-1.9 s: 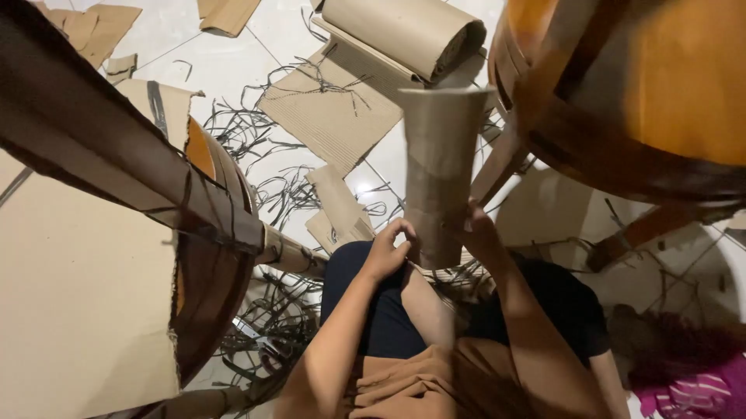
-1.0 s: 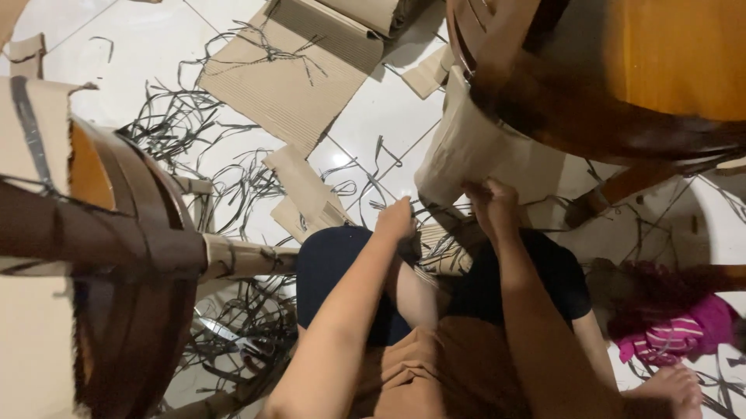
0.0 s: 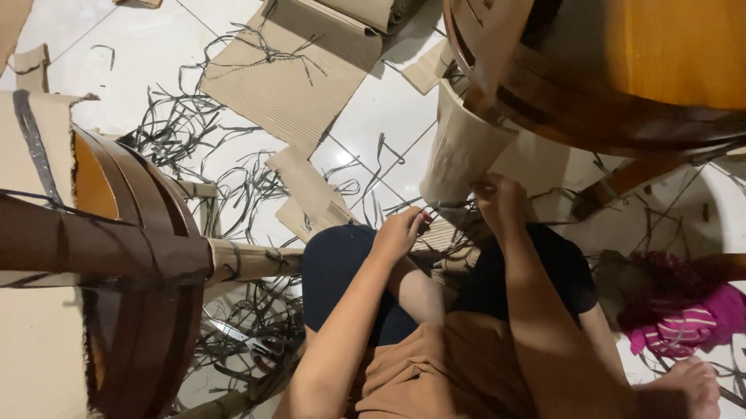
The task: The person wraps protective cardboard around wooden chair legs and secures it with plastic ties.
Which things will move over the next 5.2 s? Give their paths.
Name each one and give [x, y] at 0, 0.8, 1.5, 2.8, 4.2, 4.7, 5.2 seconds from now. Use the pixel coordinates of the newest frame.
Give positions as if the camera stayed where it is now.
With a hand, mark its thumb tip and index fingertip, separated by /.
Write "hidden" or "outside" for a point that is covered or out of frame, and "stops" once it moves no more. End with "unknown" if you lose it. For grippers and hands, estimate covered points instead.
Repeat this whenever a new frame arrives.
black plastic tie strip: [436, 214] [429, 210] [415, 186] [397, 209] [408, 253] stops
left hand: [424, 215]/[427, 217] [415, 213]/[429, 206] [408, 203]/[400, 201] [394, 210]/[385, 202] [377, 214]/[388, 217] [388, 220]/[394, 219] [392, 218]/[399, 218]
right hand: [469, 181]/[474, 182] [441, 222]/[441, 227] [430, 209]/[434, 200] [425, 228]/[401, 215] [411, 228]/[405, 225] stops

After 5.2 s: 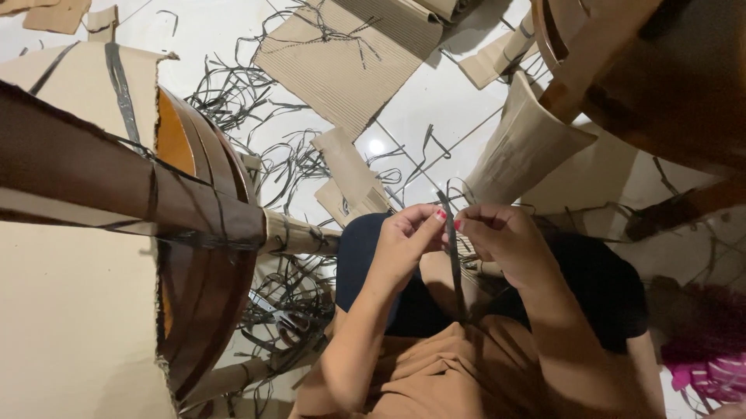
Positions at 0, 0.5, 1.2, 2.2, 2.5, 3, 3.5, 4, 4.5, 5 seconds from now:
black plastic tie strip: [453, 251] [463, 240] [450, 231] [449, 236] [451, 242] [453, 223] [451, 223] [453, 221] [460, 214] [457, 210]
left hand: [445, 213]/[451, 214] [456, 240]/[450, 209] [437, 224]/[428, 195] [438, 224]/[430, 192] [444, 227]/[433, 192] [443, 227]/[433, 199] [454, 222]/[442, 200] [447, 224]/[428, 187] [451, 220]/[425, 199] [442, 205]/[424, 195]
right hand: [463, 225]/[455, 220] [464, 213]/[460, 211] [461, 234]/[454, 235] [455, 224]/[453, 213] [452, 221]/[452, 213] [462, 218]/[457, 214] [462, 224]/[453, 221] [462, 220]/[461, 212] [463, 215]/[468, 215] [475, 211]/[470, 204]

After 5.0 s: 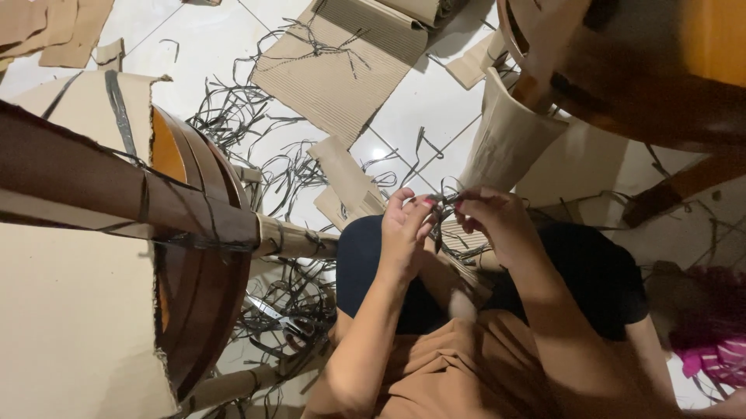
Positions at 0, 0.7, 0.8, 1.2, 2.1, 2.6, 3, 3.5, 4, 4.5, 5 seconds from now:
curled brown cardboard sleeve: [508, 137] [508, 137] [508, 137] [508, 137] [508, 137] [508, 137] [508, 137] [494, 151] [505, 141] [511, 140] [514, 140]
black plastic tie strip: [444, 205] [465, 215] [459, 212] [439, 202] [516, 216] [623, 250] [617, 227] [604, 182] [635, 166] [616, 159] [570, 157]
left hand: [429, 201]/[412, 193] [440, 230]/[442, 230] [431, 219]/[435, 218] [395, 189]/[394, 198] [429, 187]/[397, 182] [438, 193]/[424, 177] [429, 194]/[420, 174] [455, 207]/[451, 155] [491, 153]/[465, 123] [489, 123]/[473, 105] [487, 124]/[470, 119]
right hand: [462, 205]/[456, 199] [506, 193]/[500, 185] [491, 202]/[488, 197] [507, 206]/[501, 205] [562, 227]/[570, 219] [707, 257]/[714, 278] unknown

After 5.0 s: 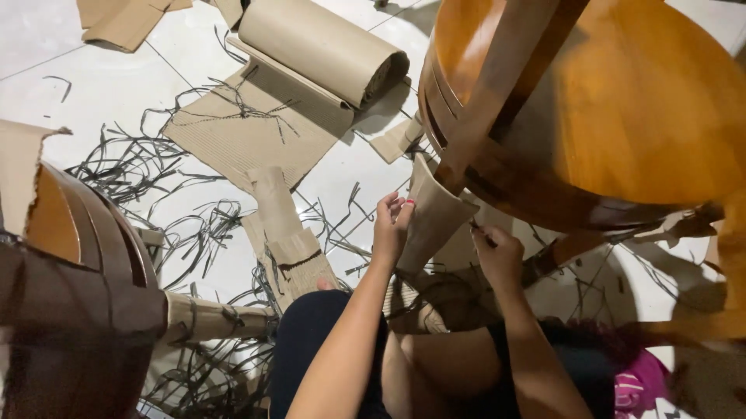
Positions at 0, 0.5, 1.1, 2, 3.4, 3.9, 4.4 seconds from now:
black plastic tie strip: [478, 230] [482, 233] [468, 256] [466, 244] hidden [386, 206] [395, 204]
left hand: [412, 200]/[396, 193] [416, 208]/[395, 198] [415, 246]/[405, 243] [386, 238]/[375, 221] [382, 197]/[380, 194] [395, 195]/[395, 190] [393, 214]/[397, 203]
right hand: [477, 231]/[477, 230] [476, 236]/[481, 232] [468, 267]/[471, 259] [469, 255]/[469, 249] [452, 206]/[451, 214] [447, 207]/[447, 200] [456, 207]/[453, 203]

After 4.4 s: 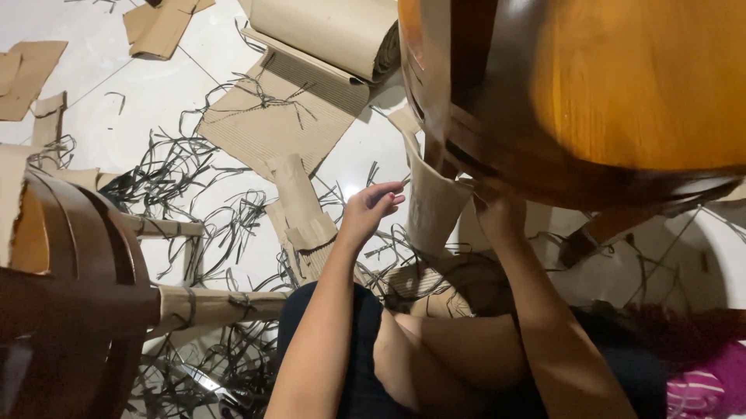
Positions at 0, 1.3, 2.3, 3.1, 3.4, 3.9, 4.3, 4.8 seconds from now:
curled brown cardboard sleeve: [434, 205] [434, 181] [430, 185] [434, 174] [432, 172] [422, 165] stops
black plastic tie strip: [399, 186] [441, 197] [442, 211] [453, 213] [462, 203] [443, 201] stops
left hand: [395, 197]/[400, 185] [428, 223]/[436, 226] [422, 224]/[435, 219] [437, 191]/[440, 193] [441, 199]/[451, 201] [438, 197]/[443, 196] [433, 208]/[438, 213] [431, 207]/[436, 210]
right hand: [468, 184]/[465, 180] [461, 201]/[453, 199] [452, 217]/[436, 226] [461, 220]/[449, 221] [441, 220]/[427, 221] [454, 208]/[447, 201] [442, 195]/[444, 203] [441, 211]/[439, 204]

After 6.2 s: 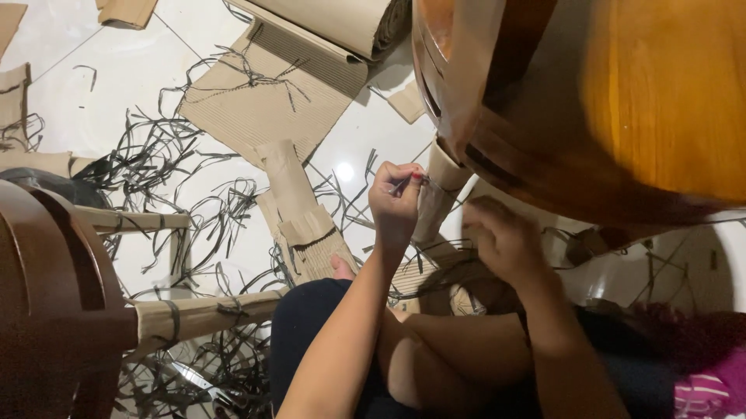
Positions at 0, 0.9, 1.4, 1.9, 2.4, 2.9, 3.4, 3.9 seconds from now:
black plastic tie strip: [434, 185] [451, 196] [457, 197] [437, 184] [436, 185] [433, 188] [436, 188] [439, 186]
left hand: [419, 169]/[413, 179] [442, 186]/[437, 188] [448, 194]/[456, 193] [442, 187]/[444, 180] [443, 200]/[431, 180] [434, 190]/[407, 180] [436, 195]/[406, 177] [422, 177]/[392, 182]
right hand: [477, 209]/[465, 216] [478, 209]/[467, 214] [461, 205]/[463, 190] [460, 195]/[449, 190] [458, 188]/[440, 177] [443, 192]/[443, 192] [439, 195]/[441, 198] [466, 192]/[461, 195]

